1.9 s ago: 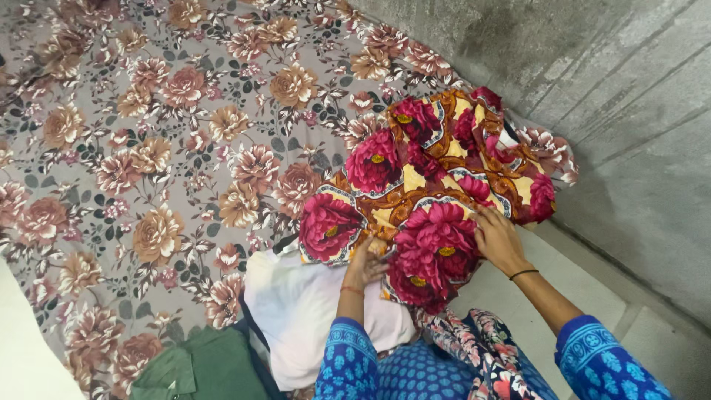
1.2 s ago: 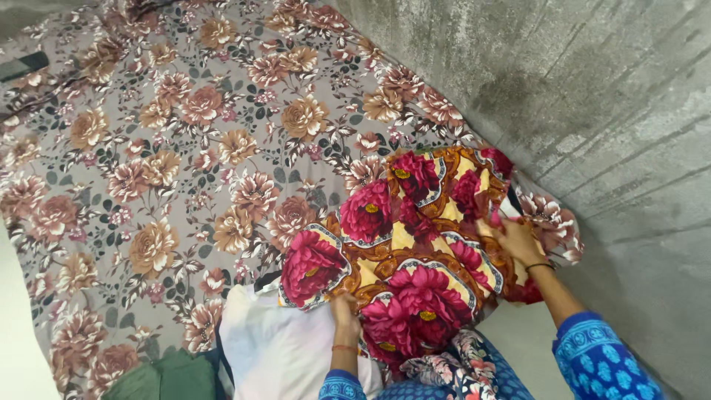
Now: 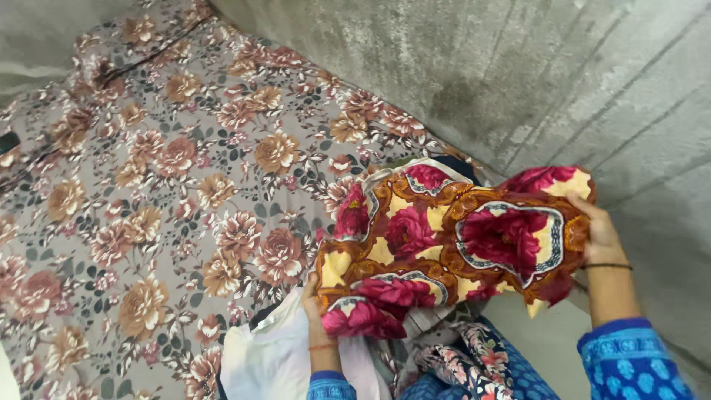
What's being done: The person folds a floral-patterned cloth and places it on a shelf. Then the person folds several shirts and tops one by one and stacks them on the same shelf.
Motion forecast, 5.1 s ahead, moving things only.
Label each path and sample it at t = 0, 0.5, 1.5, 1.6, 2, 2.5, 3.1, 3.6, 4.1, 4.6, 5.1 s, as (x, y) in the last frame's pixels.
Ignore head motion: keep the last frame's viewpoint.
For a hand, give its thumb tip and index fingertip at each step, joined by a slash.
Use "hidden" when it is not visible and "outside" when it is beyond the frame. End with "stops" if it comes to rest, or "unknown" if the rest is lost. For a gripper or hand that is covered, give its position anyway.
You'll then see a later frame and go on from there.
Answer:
pink and gold floral cloth: (450, 244) (508, 280) outside outside hidden hidden hidden hidden outside outside outside
left hand: (313, 276)/(332, 263) (367, 224)/(384, 222) outside outside outside outside outside outside outside outside outside
right hand: (558, 198)/(543, 195) (670, 263)/(659, 256) unknown

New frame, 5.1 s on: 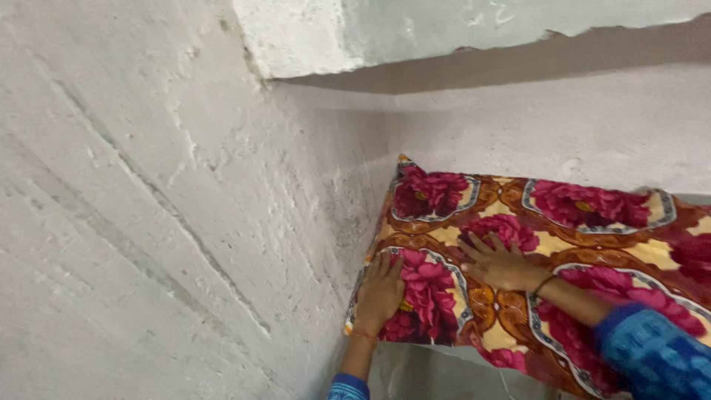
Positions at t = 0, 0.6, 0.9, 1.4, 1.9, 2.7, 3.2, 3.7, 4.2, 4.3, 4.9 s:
pink and gold floral cloth: (589, 267) outside outside outside outside outside outside outside outside outside (693, 281)
left hand: (402, 280)/(400, 257) (402, 286)/(397, 262) (454, 278)/(438, 266) outside outside outside outside outside outside/(679, 183) (704, 202)/(673, 181) (688, 200)/(649, 181)
right hand: (466, 269)/(464, 244) outside outside outside outside outside outside outside outside outside outside

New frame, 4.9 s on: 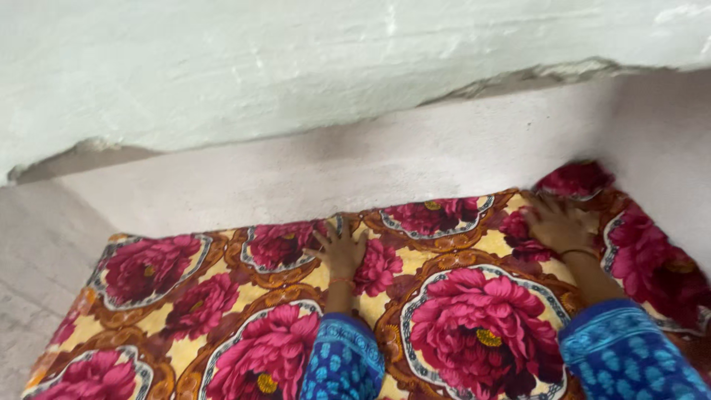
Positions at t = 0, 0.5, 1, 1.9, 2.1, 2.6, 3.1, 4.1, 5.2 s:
pink and gold floral cloth: (378, 306) (376, 301) (364, 326) (369, 373) (372, 366) (354, 368) (281, 377) (236, 334) (298, 333)
left hand: (366, 233)/(343, 218) (364, 231)/(342, 216) (382, 275)/(356, 256) (334, 384)/(302, 364) (328, 387)/(296, 366) outside/(146, 387) (117, 398)/(81, 380) (95, 370)/(76, 353) (112, 335)/(98, 316)
right hand: (523, 215)/(532, 195) (529, 241)/(546, 218) (522, 239)/(536, 215) (490, 297)/(493, 265) (473, 309)/(474, 274) (434, 356)/(424, 316) (352, 351)/(358, 320) (100, 326)/(111, 292) (286, 261)/(305, 238)

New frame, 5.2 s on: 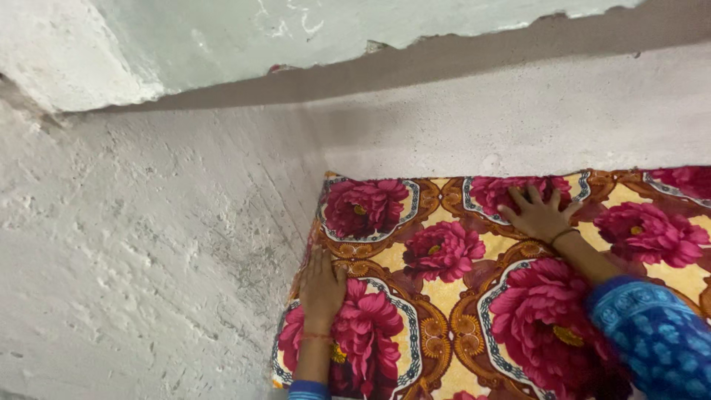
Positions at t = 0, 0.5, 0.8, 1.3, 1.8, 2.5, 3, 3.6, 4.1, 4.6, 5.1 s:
pink and gold floral cloth: (544, 283) (551, 284) (561, 281) (583, 288) (579, 279) (574, 285) (572, 287) (563, 299) (583, 298) stops
left hand: (342, 267)/(324, 248) (370, 253)/(347, 242) (472, 253)/(447, 228) (478, 257)/(451, 231) (505, 294)/(486, 263) (486, 295)/(462, 266) (567, 293)/(521, 273) outside/(684, 299) outside/(678, 326) outside outside
right hand: (500, 210)/(513, 189) (480, 212)/(492, 208) (472, 211)/(482, 191) (528, 231)/(532, 207) (553, 253)/(557, 224) (666, 276)/(683, 245) (702, 283)/outside outside outside outside outside

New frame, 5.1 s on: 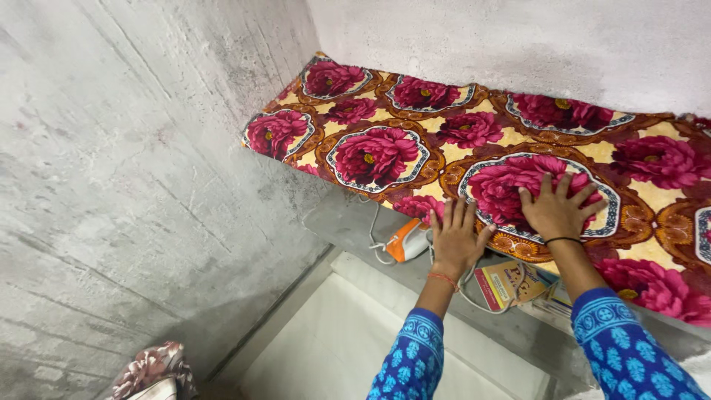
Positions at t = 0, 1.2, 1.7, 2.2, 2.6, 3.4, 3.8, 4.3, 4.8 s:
left hand: (493, 229)/(471, 202) (472, 350)/(444, 319) outside outside outside outside outside outside outside
right hand: (521, 191)/(548, 173) (494, 312)/(480, 280) outside outside outside outside outside outside outside

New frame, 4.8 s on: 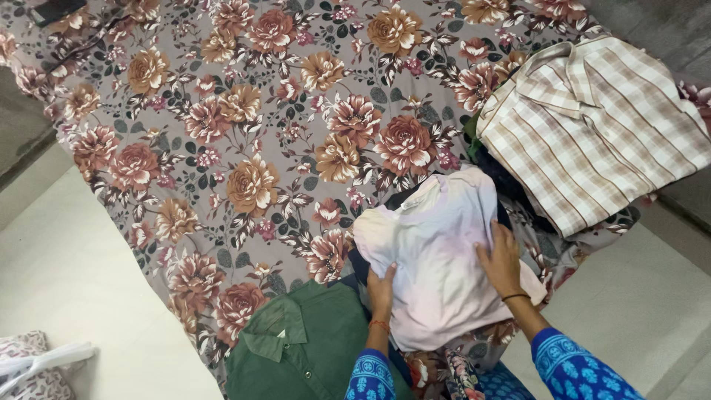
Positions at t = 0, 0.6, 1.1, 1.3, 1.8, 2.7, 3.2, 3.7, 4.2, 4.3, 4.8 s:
pastel tie-dye T-shirt: (440, 258) (437, 269) (437, 279) (437, 280) (454, 287) outside outside outside hidden hidden hidden
left hand: (393, 265)/(377, 260) (401, 260)/(390, 249) (414, 265)/(404, 251) (419, 265)/(410, 254) (406, 272)/(406, 259) (582, 340)/(587, 322) outside outside unknown
right hand: (475, 246)/(491, 221) (450, 269)/(439, 246) (456, 259)/(464, 227) (457, 246)/(458, 232) (508, 252)/(497, 244) outside outside outside unknown

